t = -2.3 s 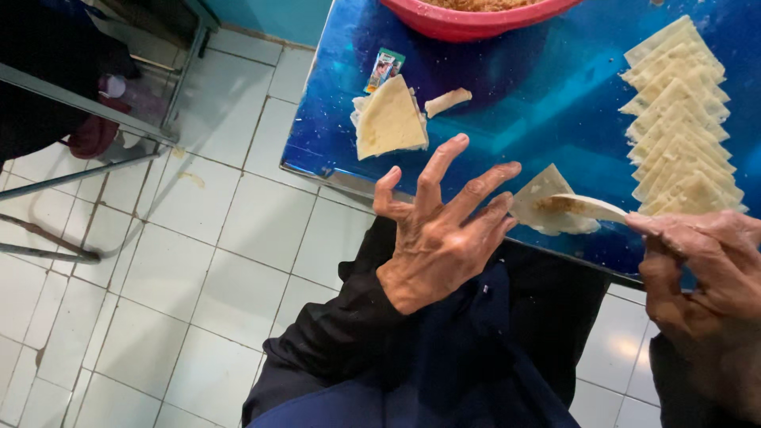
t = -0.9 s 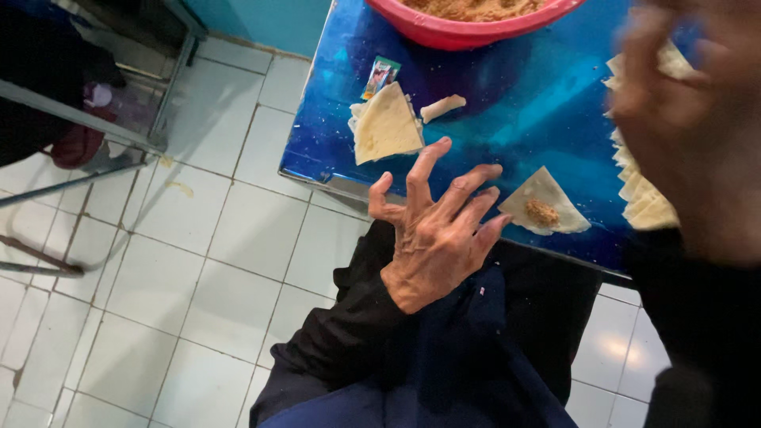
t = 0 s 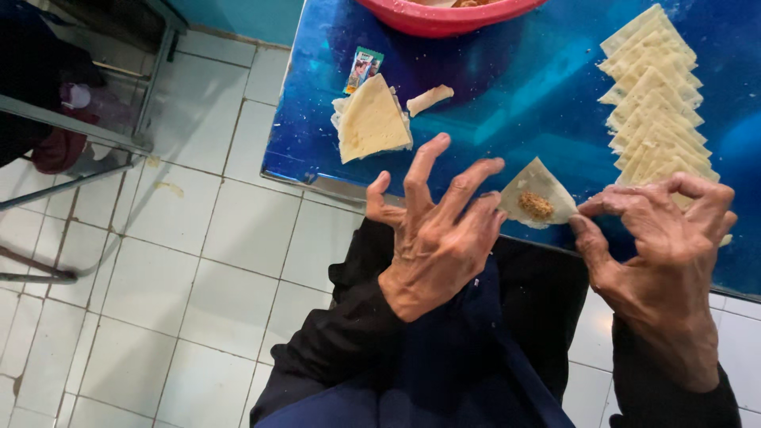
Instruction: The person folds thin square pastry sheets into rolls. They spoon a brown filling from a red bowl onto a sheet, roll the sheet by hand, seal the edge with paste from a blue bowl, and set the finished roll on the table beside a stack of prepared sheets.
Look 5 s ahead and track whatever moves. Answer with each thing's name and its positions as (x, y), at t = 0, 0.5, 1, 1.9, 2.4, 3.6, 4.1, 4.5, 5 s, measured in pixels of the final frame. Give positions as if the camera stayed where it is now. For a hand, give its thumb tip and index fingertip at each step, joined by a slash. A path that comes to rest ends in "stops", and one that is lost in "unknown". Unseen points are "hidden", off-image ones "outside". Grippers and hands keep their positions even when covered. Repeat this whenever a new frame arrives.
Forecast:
thin pastry sheet: (536, 197) (536, 198) (540, 200) (541, 196) (539, 183) (536, 173) (536, 173) (541, 172) (549, 175)
left hand: (497, 211)/(490, 204) (502, 212)/(492, 200) (513, 209)/(524, 198) (507, 207)/(513, 208) (523, 200)/(529, 191) (522, 181)/(533, 170) (514, 179)/(528, 167) (522, 179)/(534, 173) (520, 168)/(530, 168)
right hand: (575, 226)/(592, 219) (569, 225)/(571, 206) (558, 229)/(564, 208) (541, 250)/(553, 214) (560, 211)/(560, 197) (544, 199)/(550, 177) (542, 193)/(553, 173) (555, 194)/(559, 178) (558, 181)/(563, 162)

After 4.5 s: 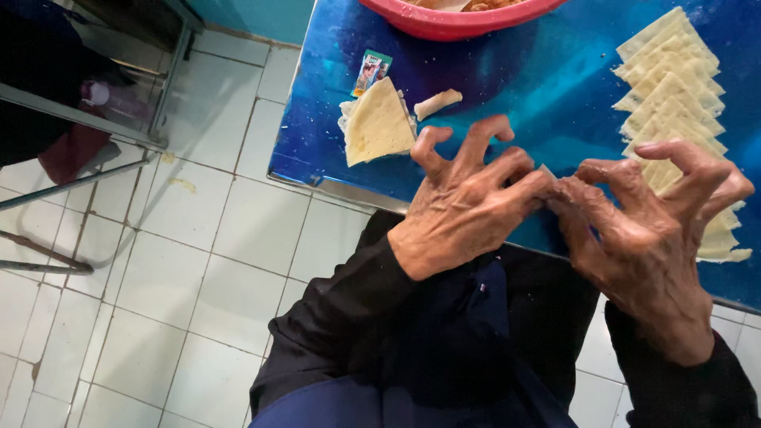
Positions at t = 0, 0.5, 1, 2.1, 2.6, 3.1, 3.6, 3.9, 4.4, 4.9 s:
thin pastry sheet: (549, 182) (558, 184) (544, 168) (442, 48) stops
thin pastry sheet: hidden hidden hidden hidden (660, 215) (698, 196) (670, 215) (674, 212) (671, 220) (664, 219)
left hand: (529, 189)/(540, 184) (526, 178)/(537, 178) (522, 178)/(530, 145) (393, 121)/(400, 77) (564, 233)/(600, 206) (610, 242)/(634, 224) (619, 236)/(656, 196) (603, 233)/(643, 219) (610, 239)/(627, 223) (611, 241)/(624, 224)
right hand: (564, 204)/(568, 189) (566, 191)/(572, 172) (546, 205)/(562, 166) (504, 130)/(501, 104) (663, 258)/(684, 238) (748, 216)/outside (690, 252)/(706, 237) (694, 242)/(706, 241) (649, 266)/(678, 244) (664, 247)/(683, 241)

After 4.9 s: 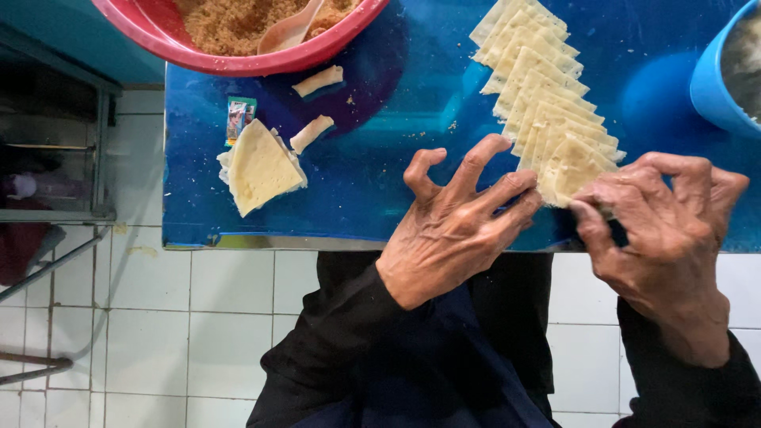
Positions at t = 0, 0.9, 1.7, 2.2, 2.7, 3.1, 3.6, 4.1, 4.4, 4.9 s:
white plastic spoon: (304, 19) (304, 19) (304, 19) outside outside outside outside outside outside outside
thin pastry sheet: (574, 178) (640, 132) (440, 170) stops
left hand: (523, 218)/(528, 199) (541, 241)/(548, 190) (388, 185)/(394, 182) (365, 194)/(367, 182) (354, 177)/(354, 163) (357, 185)/(354, 168) (361, 189)/(361, 157) (364, 201)/(369, 185) (368, 194)/(372, 177) (366, 197)/(364, 187)
right hand: (578, 207)/(593, 197) (681, 120)/(691, 113) (431, 207)/(434, 197) outside outside outside outside outside outside outside

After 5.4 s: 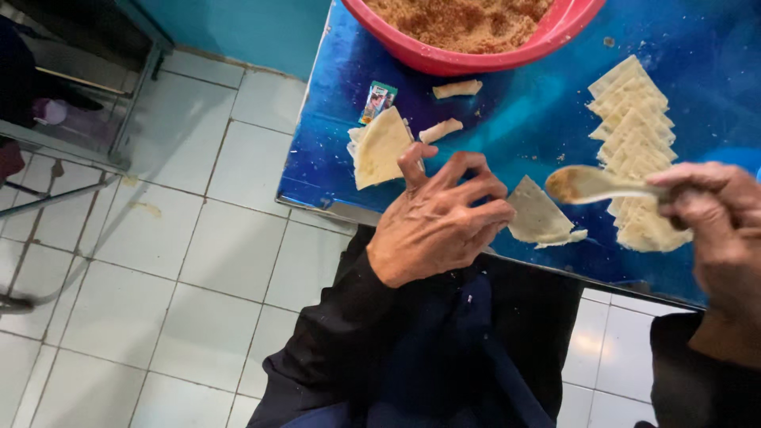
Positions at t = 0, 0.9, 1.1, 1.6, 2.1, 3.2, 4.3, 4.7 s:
white plastic spoon: (616, 187) (581, 226) (578, 226) (653, 80) (473, 43) stops
left hand: (495, 225)/(500, 223) (500, 231)/(513, 223) (501, 231)/(517, 224) (504, 234)/(521, 221) (502, 230)/(515, 221) (519, 232)/(539, 213) (518, 223)/(528, 214) (524, 223)/(529, 204)
right hand: (684, 187)/(661, 180) (665, 274)/(633, 254) (661, 275)/(629, 259) (608, 83)/(587, 55) (596, 261)/(593, 222) (556, 243)/(560, 217) (551, 232)/(552, 209) (550, 227)/(551, 206)

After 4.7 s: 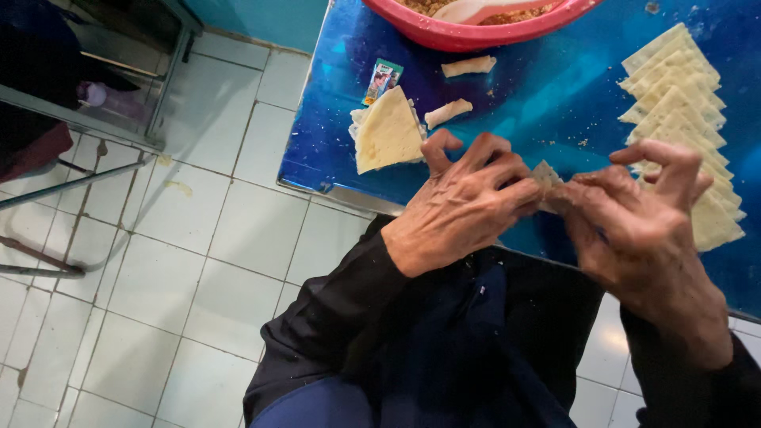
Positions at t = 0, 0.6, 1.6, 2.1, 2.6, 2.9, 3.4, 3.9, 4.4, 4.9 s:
thin pastry sheet: (546, 187) (545, 183) (550, 180) (553, 178) (550, 162) (559, 143) (524, 110) (484, 72) stops
thin pastry sheet: hidden hidden hidden hidden hidden hidden hidden (668, 226) (692, 215) (749, 142)
left hand: (528, 209)/(533, 190) (519, 200)/(537, 181) (519, 193)/(537, 175) (522, 190)/(537, 158) (486, 155)/(503, 102) (466, 143)/(458, 92) (404, 133)/(376, 103) (476, 169)/(472, 146) (620, 253)/(657, 224) (618, 255)/(659, 220)
right hand: (560, 215)/(561, 192) (561, 204)/(564, 183) (563, 200)/(570, 179) (564, 185)/(565, 168) (556, 203)/(565, 146) (560, 175)/(580, 123) (518, 132)/(519, 106) (694, 247)/(706, 232) (718, 226)/(733, 222) outside

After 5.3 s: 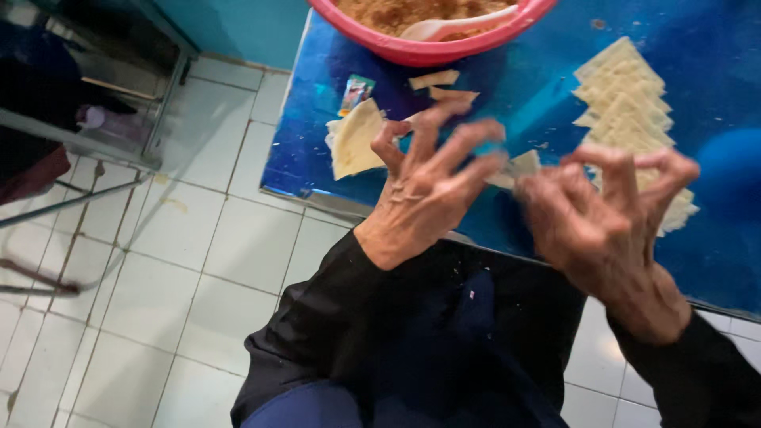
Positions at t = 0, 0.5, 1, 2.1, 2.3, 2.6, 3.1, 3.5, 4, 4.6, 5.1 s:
white plastic spoon: (452, 25) (452, 25) (452, 25) outside outside outside outside (572, 131) (542, 183) (535, 187) (555, 192)
thin pastry sheet: (517, 170) (511, 178) (511, 178) (511, 178) (511, 178) (511, 178) (511, 178) (511, 178) (511, 178) (511, 178) (508, 198)
left hand: (489, 179)/(500, 157) (465, 202)/(464, 193) (454, 184)/(459, 169) (450, 181)/(450, 164) (450, 180)/(450, 164) (449, 179)/(450, 161) (450, 180)/(452, 167) (455, 204)/(455, 163) (466, 209)/(461, 179) (469, 212)/(464, 181) (478, 237)/(475, 230)
right hand: (536, 189)/(542, 184) (575, 132)/(572, 121) outside outside outside outside outside (610, 124)/(590, 115) (567, 187)/(551, 171) (575, 203)/(555, 183) (582, 199)/(573, 187)

